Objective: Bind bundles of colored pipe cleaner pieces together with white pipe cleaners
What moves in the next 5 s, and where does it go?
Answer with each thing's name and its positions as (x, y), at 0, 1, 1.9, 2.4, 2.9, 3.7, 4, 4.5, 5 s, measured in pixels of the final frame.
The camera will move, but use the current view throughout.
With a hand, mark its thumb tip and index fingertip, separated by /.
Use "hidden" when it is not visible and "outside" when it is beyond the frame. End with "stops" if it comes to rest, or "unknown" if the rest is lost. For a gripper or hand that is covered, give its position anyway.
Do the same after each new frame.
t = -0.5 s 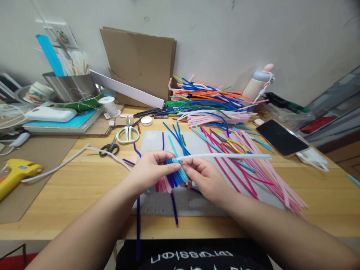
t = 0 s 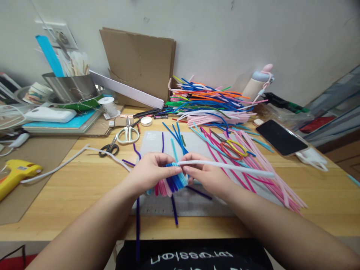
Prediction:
multicolored pipe cleaner bundle on a white stem: (172, 183) (174, 181) (175, 185) (174, 171) (173, 170) (168, 194) (168, 187) (172, 170) (170, 189)
left hand: (183, 170)/(178, 172) (182, 169)/(179, 170) (183, 173)/(181, 177) (175, 168)/(176, 169) (177, 170)/(179, 172) (184, 180)/(179, 180) (182, 171)/(178, 172) (177, 170)/(177, 172) (183, 173)/(177, 176)
right hand: (181, 170)/(180, 167) (181, 164)/(183, 166) (185, 162)/(184, 168) (179, 170)/(181, 171) (180, 174)/(182, 170) (184, 176)/(181, 176) (184, 166)/(185, 162) (180, 169)/(182, 166) (181, 170)/(182, 169)

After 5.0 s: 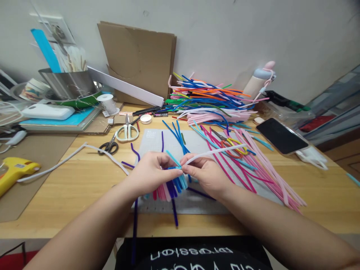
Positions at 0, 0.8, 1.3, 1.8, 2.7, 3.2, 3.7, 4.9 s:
multicolored pipe cleaner bundle on a white stem: (169, 187) (169, 174) (166, 172) (168, 169) (169, 181) (169, 192) (170, 188) (164, 197)
scissors with yellow and orange handles: (231, 143) (231, 143) (226, 141) (239, 123) (223, 151) (210, 168) (211, 171) (199, 177)
left hand: (183, 171)/(177, 174) (179, 158)/(176, 159) (176, 154)/(171, 153) (178, 156)/(174, 156) (179, 169)/(175, 166) (180, 184)/(177, 163) (182, 179)/(181, 171) (184, 186)/(178, 186)
right hand: (181, 168)/(182, 167) (201, 149)/(197, 145) (231, 151)/(233, 151) (234, 120)/(234, 133) (219, 161)/(225, 156) (210, 182)/(218, 172) (205, 187)/(214, 176) (203, 199)/(207, 180)

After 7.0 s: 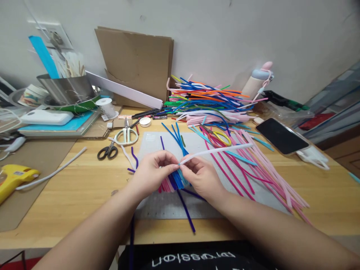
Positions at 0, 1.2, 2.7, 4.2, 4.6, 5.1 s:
multicolored pipe cleaner bundle on a white stem: (173, 181) (174, 177) (175, 173) (173, 172) (174, 173) (174, 183)

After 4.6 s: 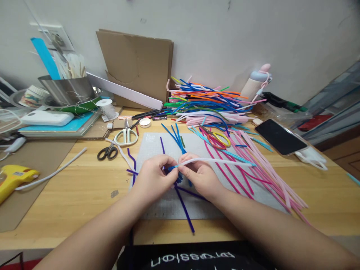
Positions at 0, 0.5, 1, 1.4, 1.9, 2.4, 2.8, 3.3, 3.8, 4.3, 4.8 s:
multicolored pipe cleaner bundle on a white stem: (174, 173) (174, 183) (176, 177) (178, 173) (175, 172) (169, 189) (169, 192) (171, 170) (170, 175) (168, 167) (169, 166)
left hand: (178, 169)/(177, 170) (179, 168)/(176, 167) (177, 165)/(174, 169) (183, 180)/(180, 161) (172, 170)/(176, 169) (183, 180)/(181, 178) (184, 184)/(183, 185) (171, 163)/(167, 171) (165, 186)/(170, 168) (162, 165)/(161, 168) (162, 164)/(161, 168)
right hand: (179, 167)/(181, 168) (177, 169)/(178, 171) (182, 161)/(185, 163) (181, 162)/(183, 167) (181, 162)/(185, 168) (187, 168)/(182, 170) (186, 171)/(180, 170) (187, 160)/(186, 159) (182, 167)/(180, 167) stops

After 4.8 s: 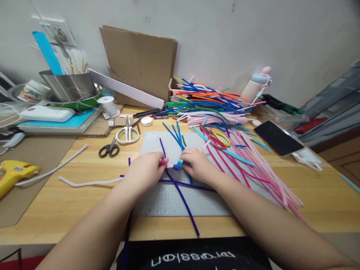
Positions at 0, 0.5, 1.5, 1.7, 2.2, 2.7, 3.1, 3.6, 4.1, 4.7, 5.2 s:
multicolored pipe cleaner bundle on a white stem: (170, 164) (170, 160) (168, 159) (167, 159) (170, 158) (174, 179) (173, 171) (173, 179) (173, 173) (171, 177) (173, 173)
left hand: (165, 162)/(163, 166) (165, 161)/(162, 164) (164, 160)/(161, 159) (162, 158)/(158, 153) (164, 155)/(164, 157) (183, 166)/(180, 167) (178, 159)/(176, 163) (180, 162)/(179, 168) (177, 158)/(176, 162) (178, 159)/(176, 165) (178, 158)/(177, 159)
right hand: (182, 165)/(180, 165) (181, 165)/(181, 165) (180, 169)/(180, 160) (180, 168)/(181, 160) (182, 162)/(183, 161) (190, 162)/(187, 164) (185, 163)/(184, 158) (181, 171)/(181, 172) (182, 168)/(184, 163) (184, 168)/(183, 165) (178, 170)/(176, 174)

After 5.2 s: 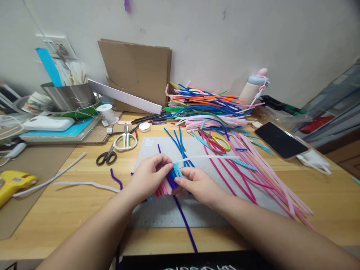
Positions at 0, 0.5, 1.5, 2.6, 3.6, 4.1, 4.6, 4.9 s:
multicolored pipe cleaner bundle on a white stem: (168, 181) (166, 182) (156, 173) (144, 169) (159, 183) (156, 181) (157, 178) (164, 179)
light blue pipe cleaners: (227, 157) (227, 157) (227, 157) (205, 165) (198, 176) stops
hot pink pipe cleaner: hidden hidden hidden hidden (226, 146) (222, 121) (182, 167) (175, 163)
left hand: (174, 165)/(174, 166) (172, 166)/(173, 170) (161, 155)/(162, 157) (152, 150)/(152, 153) (168, 167)/(169, 171) (167, 162)/(168, 163) (168, 160)/(166, 161) (172, 166)/(172, 162)
right hand: (173, 179)/(172, 182) (181, 179)/(176, 178) (213, 147)/(215, 149) (195, 152)/(201, 157) (219, 140)/(218, 138) (222, 135)/(214, 135) (182, 173)/(181, 174) (175, 165)/(172, 168)

